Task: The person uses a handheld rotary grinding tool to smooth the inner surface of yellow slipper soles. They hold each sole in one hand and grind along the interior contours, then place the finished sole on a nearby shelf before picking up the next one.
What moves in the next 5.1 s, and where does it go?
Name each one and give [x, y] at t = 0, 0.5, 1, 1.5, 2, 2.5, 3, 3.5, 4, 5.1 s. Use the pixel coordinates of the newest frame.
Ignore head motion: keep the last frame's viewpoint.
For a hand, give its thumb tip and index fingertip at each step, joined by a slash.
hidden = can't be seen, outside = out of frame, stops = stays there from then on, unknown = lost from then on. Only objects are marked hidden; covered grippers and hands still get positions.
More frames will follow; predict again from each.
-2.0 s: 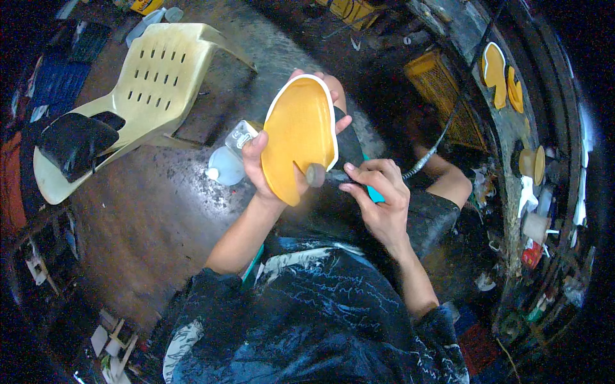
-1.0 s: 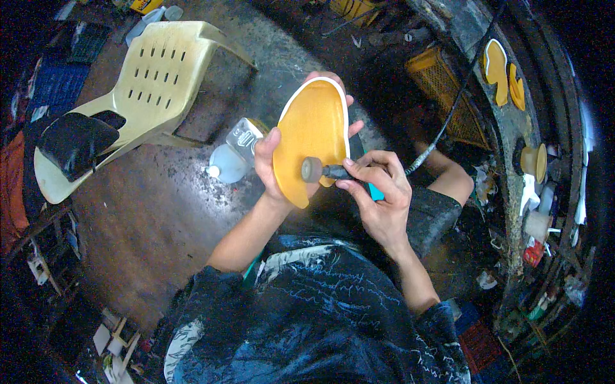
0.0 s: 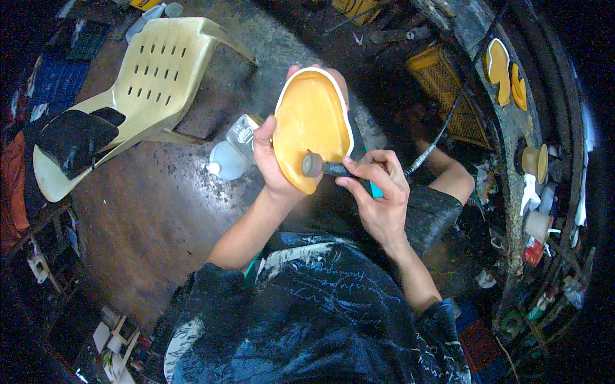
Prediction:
yellow sole with white rim: [311, 125] [310, 122] [310, 122] [317, 127] [333, 153] [335, 154] [336, 156] [338, 154] [336, 152] [332, 147]
handheld rotary grinding tool: [348, 171] [349, 182] [351, 189] [344, 182] [365, 152] [363, 153] [356, 160] [350, 171] [345, 182] [341, 184]
left hand: [269, 113]/[299, 74] [268, 113]/[296, 72] [261, 114]/[295, 74] [273, 107]/[307, 75] [300, 111]/[339, 96] unknown
right hand: [340, 183]/[345, 159] [345, 192]/[345, 171] [349, 196]/[347, 176] [343, 193]/[341, 173] [354, 163]/[362, 142] [352, 164]/[359, 145] [349, 173]/[356, 151] [345, 181]/[347, 160] [342, 194]/[341, 174] [340, 195]/[339, 175]

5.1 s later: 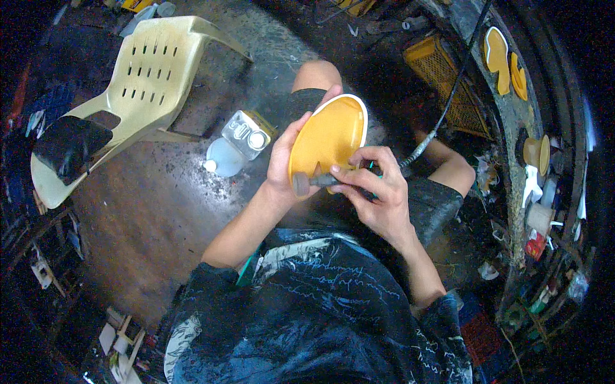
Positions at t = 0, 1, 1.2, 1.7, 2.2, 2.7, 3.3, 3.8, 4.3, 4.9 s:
yellow sole with white rim: [328, 141] [329, 148] [313, 138] [380, 63] [510, 34] stops
yellow sole with white rim: [497, 58] [497, 58] [497, 58] [497, 58] [497, 58] [496, 47] [305, 75] [308, 107] [315, 114] [313, 116]
handheld rotary grinding tool: [337, 179] [372, 131] [375, 142] [362, 159] [360, 154] [356, 158] [379, 173] [386, 159] [358, 145] [354, 148]
left hand: [307, 114]/[336, 94] [293, 120]/[322, 86] [257, 115]/[313, 94] [352, 33]/[367, 39] [502, 10]/[480, 6] [487, 19]/[479, 19] [237, 58]/[295, 44] [276, 93]/[312, 85] [300, 96]/[318, 91] [291, 95]/[322, 102]
right hand: [337, 190]/[335, 169] [362, 142]/[373, 123] [365, 152]/[377, 132] [357, 164]/[362, 148] [351, 160]/[354, 143] [351, 164]/[354, 146] [369, 181]/[372, 160] [377, 168]/[381, 147] [356, 154]/[354, 134] [353, 157]/[350, 138]

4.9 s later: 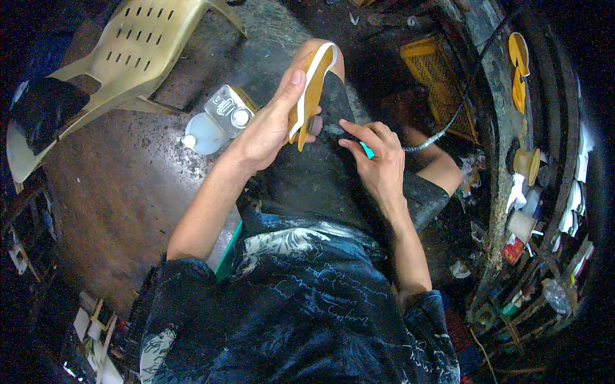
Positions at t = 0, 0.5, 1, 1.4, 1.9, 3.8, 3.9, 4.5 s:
yellow sole with white rim: [310, 94] [311, 96] [309, 97] [307, 95] [296, 83] [316, 105] [316, 107] [311, 110]
handheld rotary grinding tool: [348, 133] [356, 129] [344, 151] [344, 152] [363, 144] [368, 145] [366, 145] [352, 141]
left hand: [292, 69]/[320, 82] [290, 73]/[319, 81] [285, 72]/[313, 77] [277, 75]/[312, 78] [247, 74]/[309, 64] [278, 77]/[327, 86] [283, 78]/[326, 89] [288, 83]/[319, 95]
right hand: [345, 143]/[345, 123] [355, 137]/[356, 118] [341, 159]/[342, 138] [343, 161]/[342, 141] [354, 154]/[361, 131] [358, 156]/[364, 132] [354, 154]/[358, 131] [343, 150]/[344, 129]

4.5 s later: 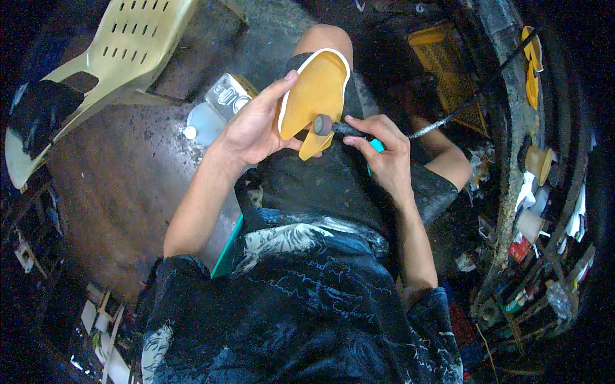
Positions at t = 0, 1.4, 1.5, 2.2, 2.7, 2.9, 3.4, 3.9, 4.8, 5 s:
yellow sole with white rim: [314, 99] [316, 99] [315, 99] [314, 100] [315, 100] [315, 101] [308, 72] [317, 73] stops
handheld rotary grinding tool: [357, 132] [351, 148] [349, 150] [366, 128] [361, 132] [353, 132] [369, 118] [364, 119] [369, 122] [359, 137]
left hand: [288, 71]/[323, 83] [290, 72]/[327, 85] [289, 72]/[326, 85] [284, 75]/[322, 84] [284, 76]/[322, 84] [284, 77]/[320, 85] [267, 70]/[301, 57] [277, 71]/[313, 56] stops
right hand: [349, 141]/[349, 119] [346, 160]/[344, 136] [345, 162]/[342, 139] [355, 139]/[358, 117] [350, 141]/[354, 119] [347, 140]/[350, 119] [357, 124]/[370, 106] [351, 125]/[361, 109] [355, 132]/[367, 116] [349, 144]/[357, 128]

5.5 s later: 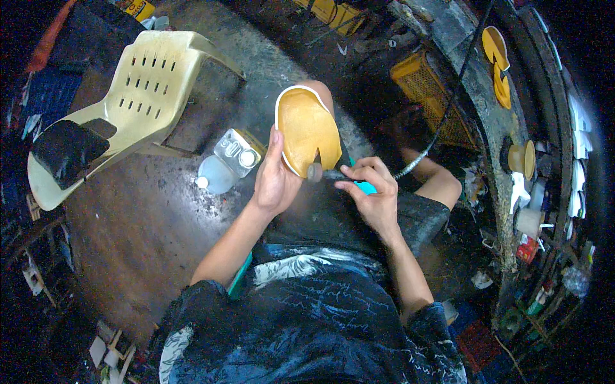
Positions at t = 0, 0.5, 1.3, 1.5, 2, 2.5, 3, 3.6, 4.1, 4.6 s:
yellow sole with white rim: [307, 130] [304, 129] [264, 176] [263, 199] [276, 146] [295, 151] [298, 152] stops
handheld rotary grinding tool: [347, 177] [348, 172] [371, 181] [365, 183] [376, 177] [351, 152] [344, 154] [340, 159] [350, 159] [337, 171]
left hand: [271, 129]/[300, 115] [268, 132]/[294, 115] [203, 175]/[253, 155] [214, 183]/[266, 180] [238, 133]/[286, 125] [280, 133]/[303, 132] [287, 134]/[307, 134] [284, 137]/[307, 135] [283, 143]/[303, 137] [285, 143]/[305, 137]
right hand: [339, 184]/[345, 171] [338, 181]/[345, 166] [361, 190]/[368, 173] [357, 192]/[363, 175] [364, 184]/[374, 169] [344, 160]/[353, 149] [340, 159]/[346, 147] [336, 166]/[343, 153] [343, 165]/[349, 152] [334, 177]/[340, 163]

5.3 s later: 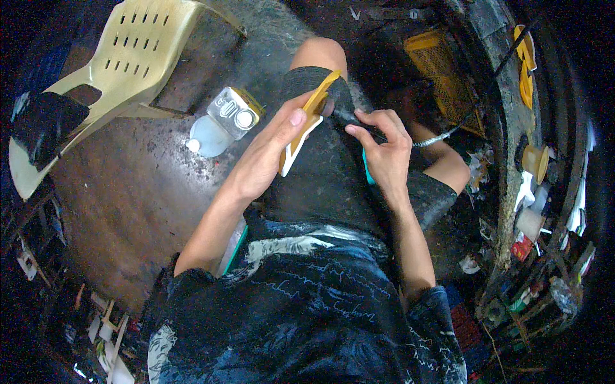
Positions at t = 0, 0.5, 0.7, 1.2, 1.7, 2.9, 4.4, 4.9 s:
yellow sole with white rim: [307, 121] [303, 122] [302, 122] [310, 119] [310, 118] [312, 115] [291, 98] [277, 124]
handheld rotary grinding tool: [358, 122] [352, 131] [340, 151] [342, 148] [350, 138] [354, 132] [367, 150] [384, 152]
left hand: [295, 106]/[317, 100] [286, 108]/[310, 98] [281, 111]/[305, 101] [295, 125]/[309, 99] [290, 126]/[306, 98] [291, 130]/[306, 95] [271, 134]/[293, 69] [215, 113]/[272, 89]
right hand: [351, 129]/[360, 116] [345, 139]/[354, 125] [334, 157]/[341, 140] [336, 156]/[342, 140] [345, 145]/[353, 130] [348, 140]/[357, 125] [359, 158]/[370, 142] [375, 158]/[386, 145]

